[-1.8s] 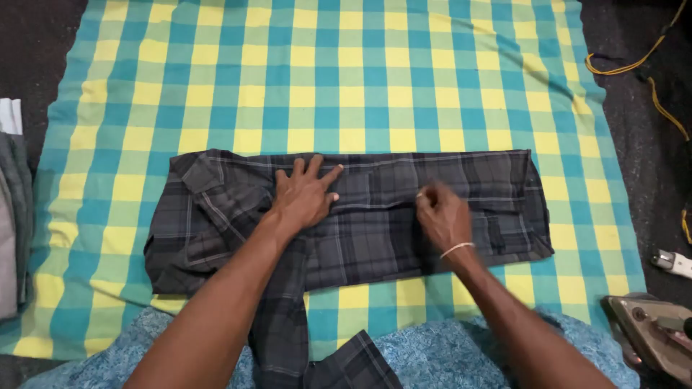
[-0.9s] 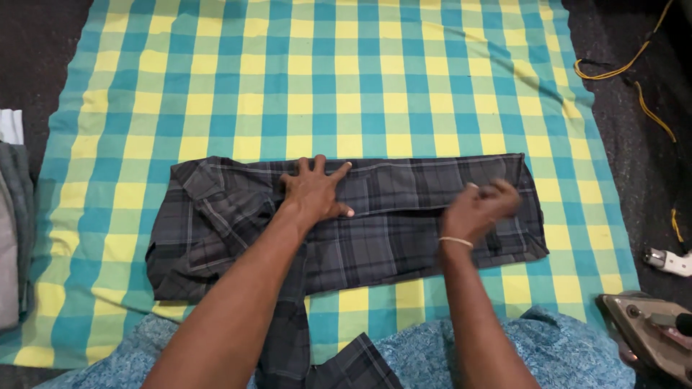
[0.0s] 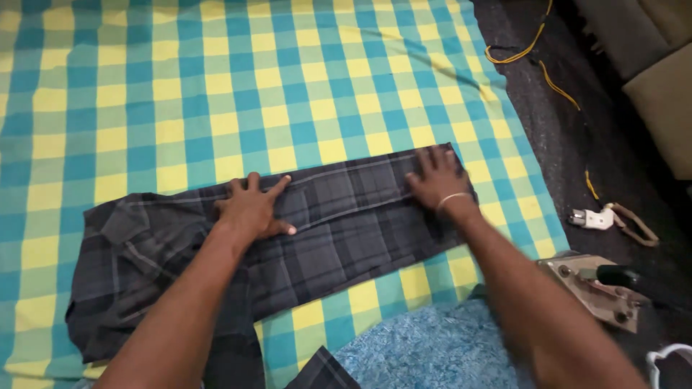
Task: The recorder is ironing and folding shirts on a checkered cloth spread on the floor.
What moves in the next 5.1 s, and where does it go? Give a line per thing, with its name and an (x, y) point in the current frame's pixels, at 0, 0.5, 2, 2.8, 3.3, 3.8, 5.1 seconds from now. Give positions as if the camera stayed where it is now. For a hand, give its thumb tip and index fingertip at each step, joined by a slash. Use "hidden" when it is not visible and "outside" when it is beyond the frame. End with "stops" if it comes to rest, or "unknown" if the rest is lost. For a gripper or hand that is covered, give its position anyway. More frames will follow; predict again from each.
dark grey plaid shirt: (281, 242) (283, 238) (288, 224) (296, 221) (278, 229) (273, 230) (286, 223)
left hand: (295, 233)/(288, 177) (296, 229)/(285, 175) (284, 216)/(268, 182) (120, 193)/(96, 172) (167, 266)/(179, 257) (199, 258)/(202, 243) (183, 238)/(182, 219)
right hand: (407, 177)/(416, 149) (454, 153)/(462, 145) (386, 185)/(385, 159) (347, 201)/(359, 163) (205, 319)/(231, 306) (224, 350)/(274, 335) (410, 206)/(394, 200)

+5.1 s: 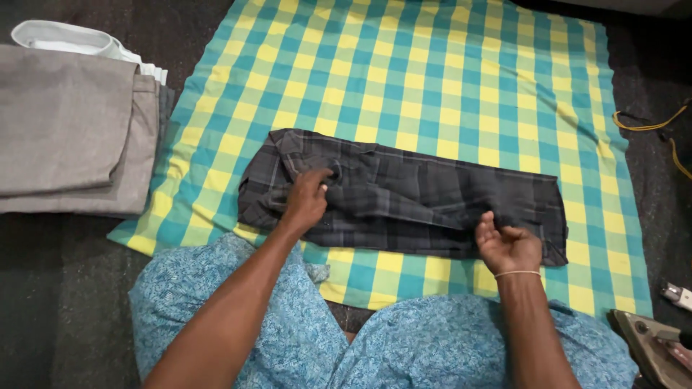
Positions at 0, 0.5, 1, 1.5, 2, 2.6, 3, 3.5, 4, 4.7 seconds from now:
left hand: (325, 186)/(330, 172) (319, 188)/(315, 187) (333, 195)/(343, 184) (361, 151)/(358, 148) (360, 149)/(356, 146) (355, 146)/(350, 144) (355, 138)/(346, 141) (343, 131)/(336, 126) (311, 169)/(301, 155) (312, 179)/(298, 159)
right hand: (509, 225)/(496, 216) (582, 233)/(586, 225) (598, 255)/(588, 247) (521, 225)/(513, 225) (354, 193)/(351, 202) (399, 204)/(395, 213) (368, 192)/(362, 196) (376, 207)/(372, 211) (489, 202)/(476, 199) (567, 235)/(596, 242)

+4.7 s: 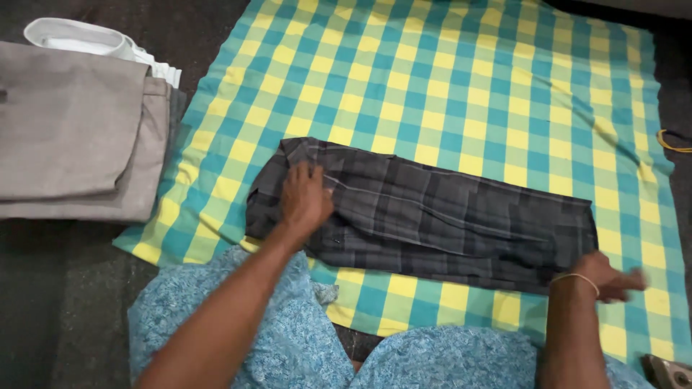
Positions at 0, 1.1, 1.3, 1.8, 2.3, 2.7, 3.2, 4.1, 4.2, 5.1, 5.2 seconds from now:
left hand: (332, 190)/(319, 169) (340, 201)/(341, 188) (348, 182)/(341, 154) (313, 165)/(317, 136) (307, 135)/(297, 139) (359, 187)/(366, 167) (363, 193)/(357, 163) (418, 221)/(415, 185) (418, 223)/(414, 186) (438, 232)/(435, 195) (445, 228)/(447, 194)
right hand: (603, 264)/(635, 275) (374, 160)/(376, 155) (363, 187)/(362, 169) (375, 210)/(377, 184) (376, 211)/(381, 183) (373, 214)/(380, 185) (482, 226)/(497, 201) (489, 232)/(507, 206) (484, 242)/(493, 215) (517, 222)/(520, 196) (464, 209)/(460, 189)

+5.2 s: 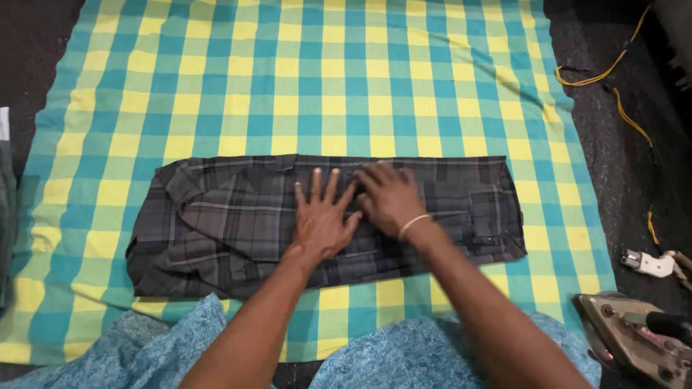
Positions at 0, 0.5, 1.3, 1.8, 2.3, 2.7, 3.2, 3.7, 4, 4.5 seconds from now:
dark grey plaid shirt: (327, 223) (327, 223) (321, 229) (328, 224) (249, 224) (249, 227) (240, 226) (240, 226) (246, 220) (251, 228)
left hand: (357, 216)/(352, 179) (372, 234)/(365, 195) (388, 257)/(392, 222) (389, 246)/(392, 208) (202, 183)/(220, 185) (195, 207)/(196, 188) (176, 199)/(139, 173) (269, 232)/(252, 193) (269, 233)/(252, 194) (264, 219)/(245, 183)
right hand: (372, 192)/(365, 172) (426, 214)/(431, 182) (474, 215)/(513, 216) (484, 190)/(499, 162) (189, 263)/(212, 200) (294, 235)/(305, 204) (306, 244)/(317, 206) (333, 279)/(342, 233) (344, 268)/(340, 253) (324, 154)/(328, 147)

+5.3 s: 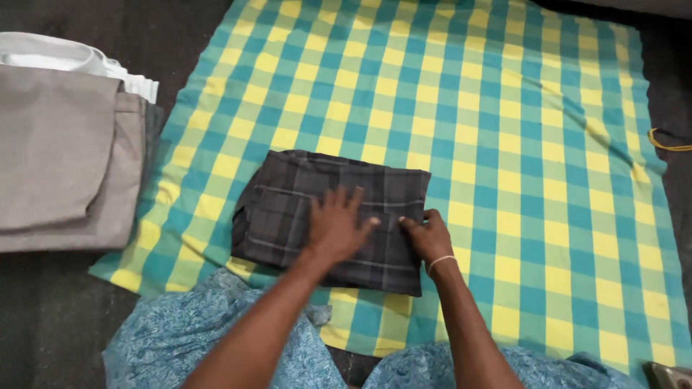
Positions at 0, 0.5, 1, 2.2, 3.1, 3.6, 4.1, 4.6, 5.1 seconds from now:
dark grey plaid shirt: (333, 223) (364, 218) (433, 231) (418, 245) (420, 244) (421, 248) (421, 241) (421, 243) (415, 241)
left hand: (376, 220)/(358, 187) (466, 229)/(431, 200) (347, 200)/(340, 178) (366, 178)/(355, 171) (381, 190)/(390, 172) (386, 189)/(384, 176) (381, 256)/(396, 223) (358, 289)/(368, 274) (348, 280)/(360, 267)
right hand: (402, 217)/(419, 216) (470, 229)/(467, 230) (420, 233)/(450, 205) (477, 198)/(481, 199) (484, 207)/(479, 193) (421, 197)/(424, 188) (436, 266)/(439, 247) (469, 295)/(464, 282) (415, 314)/(426, 288)

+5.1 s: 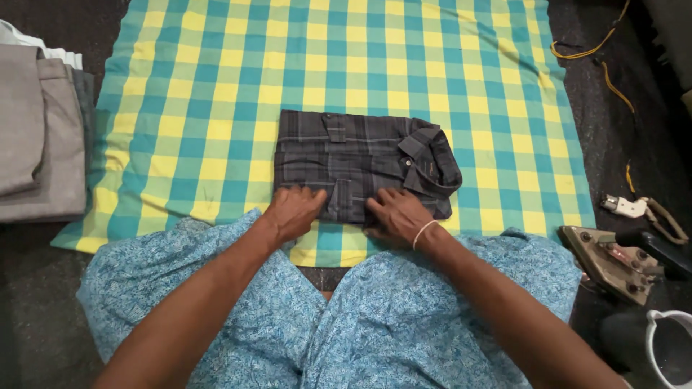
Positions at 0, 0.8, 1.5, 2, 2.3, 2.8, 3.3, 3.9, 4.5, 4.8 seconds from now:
left hand: (305, 214)/(314, 201) (304, 213)/(305, 199) (323, 227)/(326, 199) (365, 200)/(369, 169) (368, 213)/(365, 169) (347, 158)/(338, 128) (332, 136)/(324, 111) (329, 136)/(309, 107) (333, 148)/(319, 117) (341, 161)/(324, 128)
right hand: (370, 233)/(378, 208) (373, 217)/(372, 206) (415, 210)/(414, 193) (384, 192)/(377, 176) (404, 183)/(403, 162) (409, 138)/(405, 127) (426, 126)/(429, 128) (431, 122)/(434, 120) (376, 151)/(374, 132) (373, 175)/(373, 153)

